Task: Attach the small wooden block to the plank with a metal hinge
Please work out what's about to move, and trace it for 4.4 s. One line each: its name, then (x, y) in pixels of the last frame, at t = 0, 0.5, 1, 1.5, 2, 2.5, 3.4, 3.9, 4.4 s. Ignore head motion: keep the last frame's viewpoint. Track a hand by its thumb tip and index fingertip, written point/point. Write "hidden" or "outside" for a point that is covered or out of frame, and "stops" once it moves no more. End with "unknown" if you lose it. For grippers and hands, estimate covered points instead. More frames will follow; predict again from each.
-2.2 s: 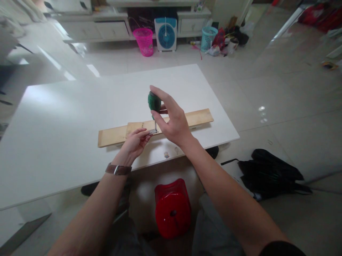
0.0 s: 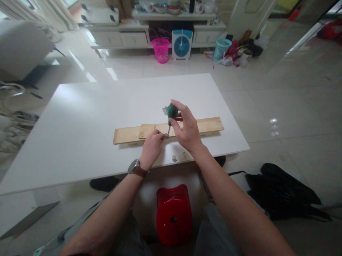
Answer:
green-handled screwdriver: (171, 117) (171, 116) (171, 116) (170, 116) (166, 117) (163, 116) (163, 121) stops
small metal hinge plate: (166, 136) (164, 136) (164, 136) (165, 136) (164, 136) (161, 136) (151, 140) stops
left hand: (162, 139)/(167, 139) (158, 139)/(166, 139) (160, 139)/(168, 138) (161, 139)/(168, 139) (163, 139)/(168, 141) (161, 141)/(167, 142) (173, 156)/(178, 151) (163, 138)/(166, 131) (154, 133)/(158, 129)
right hand: (172, 119)/(168, 101) (172, 119)/(169, 101) (172, 119)/(169, 100) (171, 119)/(167, 101) (168, 121)/(162, 104) (167, 118)/(159, 102) (167, 116)/(165, 103) (167, 116)/(164, 104) (165, 117)/(163, 108)

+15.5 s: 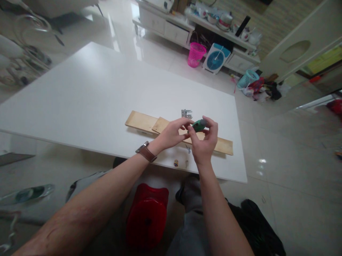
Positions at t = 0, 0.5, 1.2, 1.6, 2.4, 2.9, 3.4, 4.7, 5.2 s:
green-handled screwdriver: (197, 127) (195, 126) (195, 124) (197, 128) (192, 124) (192, 124) (194, 126) (207, 132) (219, 138)
left hand: (190, 135)/(196, 126) (189, 134)/(195, 125) (188, 133)/(196, 122) (189, 135)/(195, 125) (189, 134)/(196, 122) (189, 134)/(197, 122) (189, 135)/(195, 120) (181, 138)/(186, 136) (186, 155)/(186, 158)
right hand: (190, 127)/(202, 117) (187, 128)/(200, 117) (190, 128)/(200, 115) (188, 126)/(199, 117) (191, 128)/(202, 115) (191, 128)/(202, 116) (188, 127)/(200, 117) (209, 126)/(219, 122) (216, 136)/(225, 132)

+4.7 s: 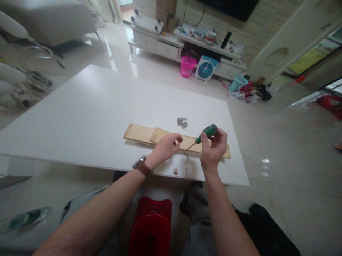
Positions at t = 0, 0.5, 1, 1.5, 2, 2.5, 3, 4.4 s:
green-handled screwdriver: (201, 138) (213, 143) (222, 143) (217, 145) (217, 140) (213, 138) (214, 139) (211, 139)
left hand: (178, 145)/(183, 143) (185, 162)/(185, 165) (180, 161)/(181, 164) (178, 163)/(179, 166) (185, 153)/(186, 153) (183, 147)/(183, 147) (183, 146)/(184, 146) (180, 147)/(183, 146)
right hand: (202, 132)/(211, 128) (210, 140)/(218, 136) (217, 143)/(225, 139) (212, 144)/(220, 140) (228, 133)/(232, 134) (225, 131)/(229, 134) (228, 133)/(232, 137) (219, 133)/(226, 131)

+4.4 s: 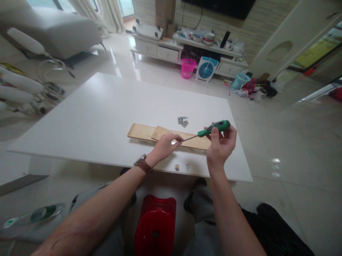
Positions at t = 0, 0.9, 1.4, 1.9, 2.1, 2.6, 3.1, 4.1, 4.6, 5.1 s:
green-handled screwdriver: (206, 132) (185, 128) (181, 127) (179, 128) (177, 127) (179, 126) (180, 125) (180, 126) stops
small metal screw: (182, 141) (175, 141) (174, 141) (173, 141) (172, 142) hidden hidden hidden hidden hidden
left hand: (180, 143)/(183, 142) (174, 140)/(177, 141) (173, 140)/(176, 142) (171, 140)/(175, 142) (168, 139)/(173, 139) (179, 136)/(179, 133) (178, 136)/(179, 131) (177, 134)/(178, 132) (176, 137)/(177, 137) (176, 136)/(177, 132)
right hand: (213, 126)/(221, 124) (186, 126)/(194, 115) (181, 125)/(189, 114) (179, 128)/(186, 116) (177, 128)/(183, 116) (171, 127)/(179, 116) (176, 127)/(182, 114) (174, 132)/(178, 122) (173, 132)/(176, 127) (174, 132)/(177, 123)

